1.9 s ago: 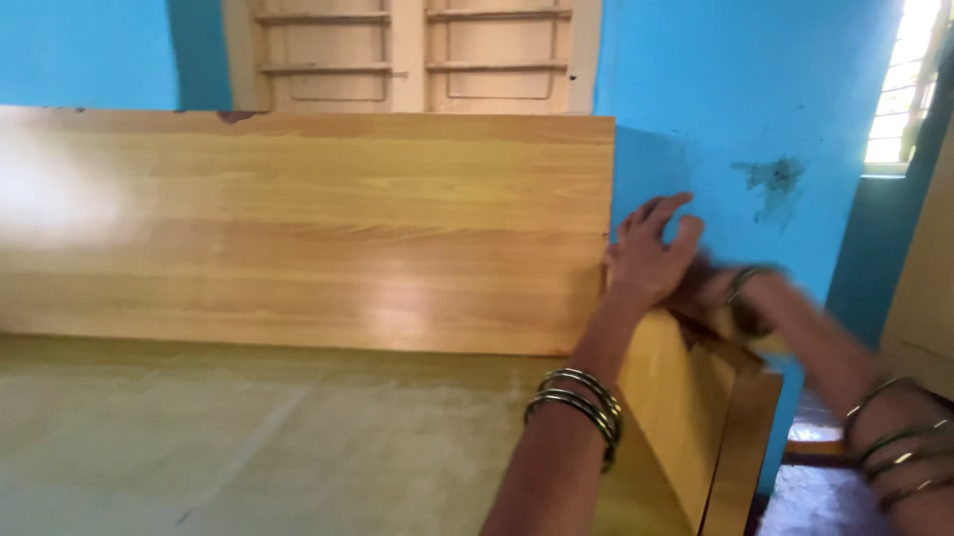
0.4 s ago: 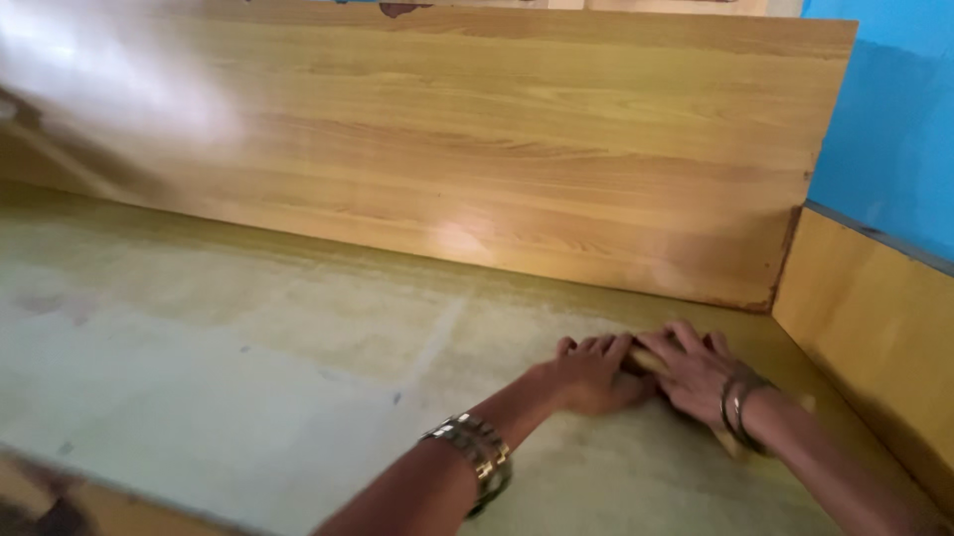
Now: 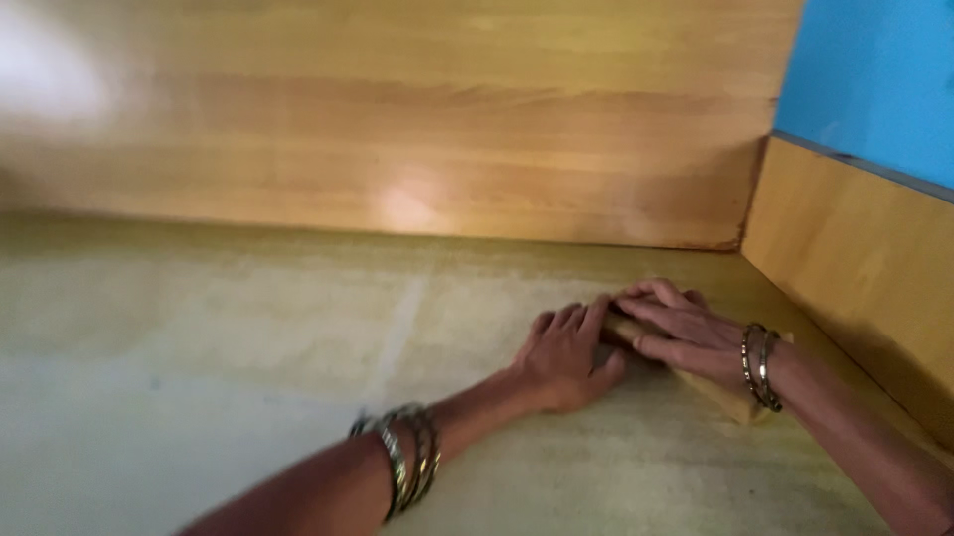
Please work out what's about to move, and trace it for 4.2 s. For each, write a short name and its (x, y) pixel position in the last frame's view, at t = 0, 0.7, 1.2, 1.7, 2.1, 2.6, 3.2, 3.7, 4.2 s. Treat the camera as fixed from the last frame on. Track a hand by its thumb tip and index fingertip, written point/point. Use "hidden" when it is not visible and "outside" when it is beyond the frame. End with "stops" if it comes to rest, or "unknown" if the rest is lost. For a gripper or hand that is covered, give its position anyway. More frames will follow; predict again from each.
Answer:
yellow sponge cloth: (693, 357) (649, 297) (621, 294) (663, 271) (642, 262) (572, 22) (629, 21) (617, 6) (660, 13)
left hand: (622, 361)/(600, 293) (580, 319)/(551, 281) (563, 296)/(542, 260) (577, 302)/(556, 246) (581, 302)/(542, 270) (527, 80)/(522, 62) (547, 36)/(530, 7) (534, 73)/(518, 36) (495, 51)/(482, 22)
right hand: (641, 344)/(622, 303) (622, 297)/(593, 271) (575, 287)/(565, 265) (640, 278)/(628, 257) (631, 282)/(624, 252) (567, 64)/(554, 10) (628, 37)/(634, 11) (604, 12)/outside (653, 5)/outside

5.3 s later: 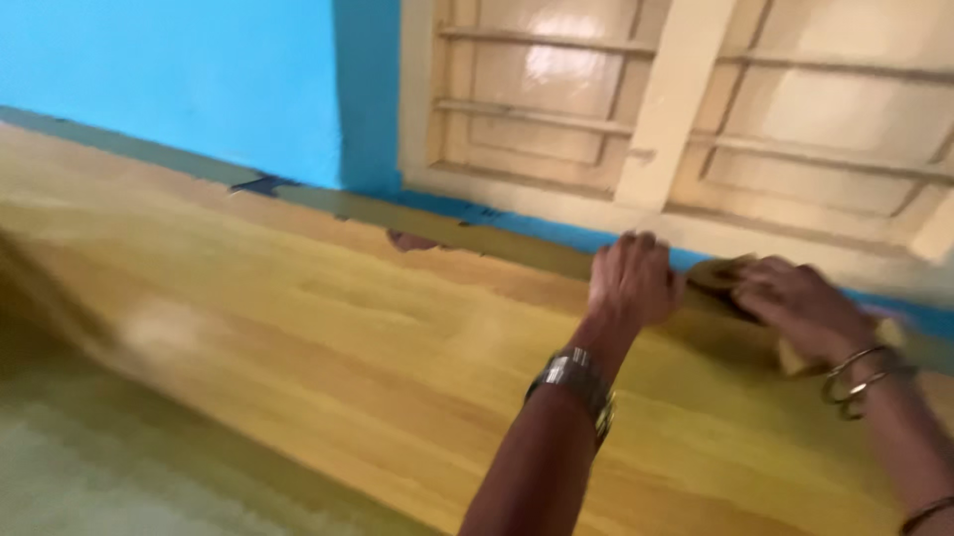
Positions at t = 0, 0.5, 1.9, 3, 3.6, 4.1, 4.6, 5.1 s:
yellow sponge cloth: (768, 305) (746, 303) outside outside outside (659, 454) (705, 349) (675, 366)
left hand: (675, 272)/(659, 261) (666, 272)/(634, 258) (638, 533)/(653, 472) outside outside (585, 473)/(599, 421) (607, 336)/(591, 314) (586, 353)/(571, 326)
right hand: (732, 297)/(726, 273) (720, 296)/(721, 262) outside outside outside (660, 522)/(637, 458) (698, 380)/(687, 332) (662, 390)/(660, 344)

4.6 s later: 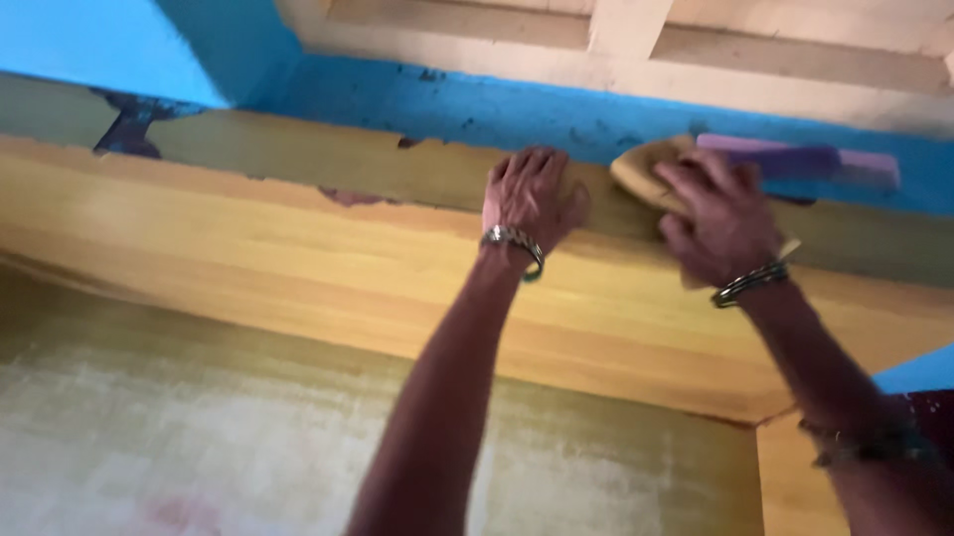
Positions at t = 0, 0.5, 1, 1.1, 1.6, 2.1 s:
yellow sponge cloth: (678, 186) (647, 197) (646, 211) (652, 215) (669, 224) (678, 250)
left hand: (579, 182)/(562, 155) (559, 197)/(542, 164) (561, 214)/(540, 190) (573, 207)/(542, 190) (598, 132)/(593, 100) outside
right hand: (667, 219)/(662, 168) (632, 224)/(634, 175) (628, 237)/(636, 182) (630, 239)/(639, 188) (652, 248)/(662, 203) (657, 277)/(675, 233)

